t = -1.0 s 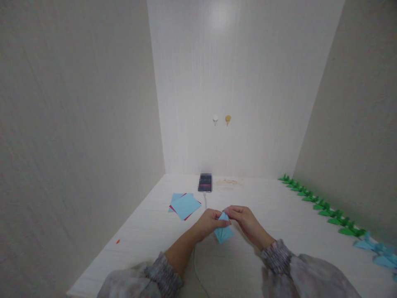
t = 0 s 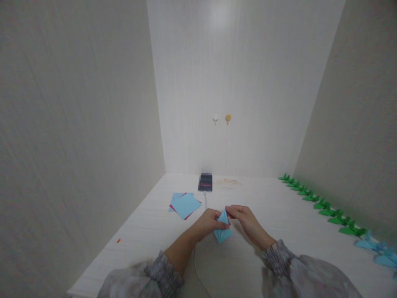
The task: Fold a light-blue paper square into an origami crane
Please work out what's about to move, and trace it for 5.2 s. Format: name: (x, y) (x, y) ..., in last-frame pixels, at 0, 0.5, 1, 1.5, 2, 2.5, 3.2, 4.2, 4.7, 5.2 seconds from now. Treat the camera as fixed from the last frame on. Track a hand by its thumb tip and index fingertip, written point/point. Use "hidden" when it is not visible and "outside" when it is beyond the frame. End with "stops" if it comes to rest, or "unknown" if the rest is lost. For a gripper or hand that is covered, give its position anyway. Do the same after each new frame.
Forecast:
folded light-blue origami paper: (223, 228) (223, 229) (225, 229) (219, 215) (221, 215) (219, 217) (218, 209) (224, 215) (227, 214) (229, 215)
left hand: (230, 228)/(230, 226) (230, 231)/(230, 228) (232, 233)/(230, 230) (224, 209)/(222, 211) (225, 207)/(222, 206) (219, 201)/(217, 206) (210, 195)/(210, 202) (223, 210)/(221, 212) (227, 220)/(225, 211) (229, 220)/(218, 209)
right hand: (228, 206)/(227, 216) (227, 211)/(226, 217) (230, 209)/(229, 215) (223, 214)/(222, 213) (221, 218)/(222, 216) (220, 221)/(222, 219) (224, 212)/(227, 218) (230, 209)/(232, 213) (232, 204)/(232, 210) (226, 211)/(224, 212)

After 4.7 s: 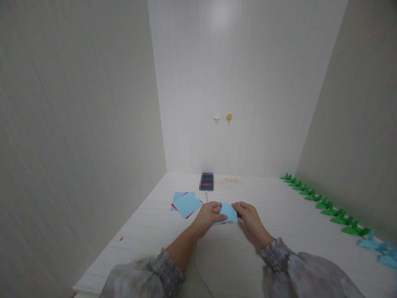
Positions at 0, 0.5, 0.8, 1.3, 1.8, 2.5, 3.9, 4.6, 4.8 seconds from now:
folded light-blue origami paper: (228, 213) (230, 214) (229, 214) (228, 212) (229, 209) (236, 205) (220, 209) (222, 214) (220, 210)
left hand: (228, 219)/(226, 210) (230, 219)/(219, 208) (229, 219)/(219, 208) (227, 218)/(216, 207) (230, 221)/(219, 206) (229, 224)/(222, 207) (215, 197)/(221, 200) (222, 208)/(216, 202) (219, 204)/(212, 200)
right hand: (233, 204)/(233, 209) (227, 211)/(225, 211) (230, 204)/(228, 211) (240, 198)/(235, 204) (232, 204)/(229, 210) (238, 199)/(237, 205) (226, 214)/(220, 207) (230, 210)/(222, 209) (229, 210)/(223, 203)

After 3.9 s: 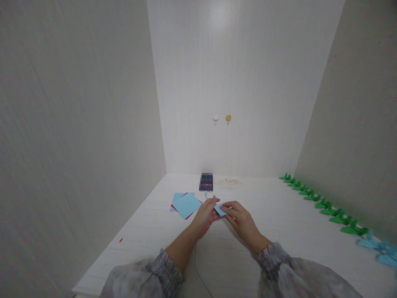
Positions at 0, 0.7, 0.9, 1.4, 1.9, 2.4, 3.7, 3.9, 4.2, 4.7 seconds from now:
left hand: (215, 198)/(220, 201) (221, 209)/(215, 203) (219, 205)/(211, 201) (218, 205)/(219, 202) (218, 204)/(219, 201) (221, 210)/(221, 202) (220, 206)/(218, 205) stops
right hand: (225, 214)/(220, 208) (229, 211)/(222, 210) (228, 211)/(222, 204) (225, 214)/(221, 212) (226, 212)/(225, 211) (227, 210)/(227, 212) (229, 206)/(229, 209) stops

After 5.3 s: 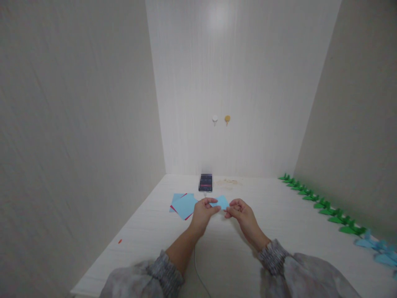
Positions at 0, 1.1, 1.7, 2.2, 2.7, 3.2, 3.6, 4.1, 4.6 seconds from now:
folded light-blue origami paper: (221, 203) (220, 205) (222, 209) (220, 209) (218, 209) (222, 214) (225, 206) stops
left hand: (221, 208)/(216, 202) (219, 210)/(216, 203) (222, 214)/(219, 203) (221, 210)/(213, 196) (218, 204)/(211, 196) (222, 211)/(217, 202) (219, 211)/(216, 202) (222, 216)/(224, 207) (225, 217)/(226, 208)
right hand: (227, 208)/(230, 206) (228, 209)/(225, 201) (225, 213)/(226, 204) (226, 209)/(225, 209) (225, 212)/(225, 212) (224, 219)/(222, 220) (227, 211)/(226, 213) (229, 209)/(229, 214) (228, 210)/(229, 214)

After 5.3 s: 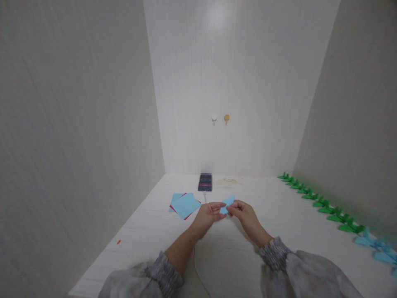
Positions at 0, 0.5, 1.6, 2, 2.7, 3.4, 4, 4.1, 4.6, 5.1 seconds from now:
left hand: (227, 217)/(226, 206) (220, 207)/(218, 203) (224, 215)/(220, 206) (225, 215)/(219, 207) (225, 214)/(220, 208) (225, 213)/(216, 204) (227, 218)/(218, 206) (226, 219)/(218, 207) (223, 219)/(215, 206) (218, 213)/(212, 206)
right hand: (228, 207)/(231, 212) (229, 207)/(232, 211) (228, 206)/(231, 211) (227, 206)/(230, 210) (226, 205)/(229, 204) (227, 209)/(230, 202) (225, 210)/(230, 200) (225, 210)/(231, 200) (227, 208)/(232, 200) (231, 205)/(236, 198)

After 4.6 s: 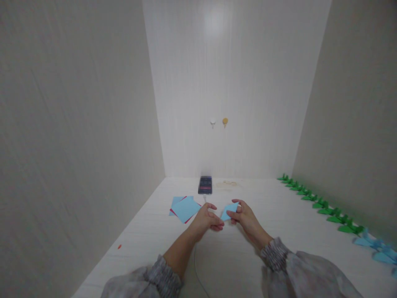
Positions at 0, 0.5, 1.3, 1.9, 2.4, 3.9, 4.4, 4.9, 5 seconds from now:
left hand: (224, 222)/(216, 209) (219, 216)/(213, 209) (222, 215)/(221, 216) (220, 211)/(220, 213) (220, 210)/(219, 212) (222, 211)/(222, 213) (223, 212)/(222, 213) stops
right hand: (228, 211)/(233, 202) (232, 208)/(237, 201) (227, 211)/(231, 203) (227, 213)/(230, 200) (227, 212)/(230, 202) (227, 208)/(229, 215) stops

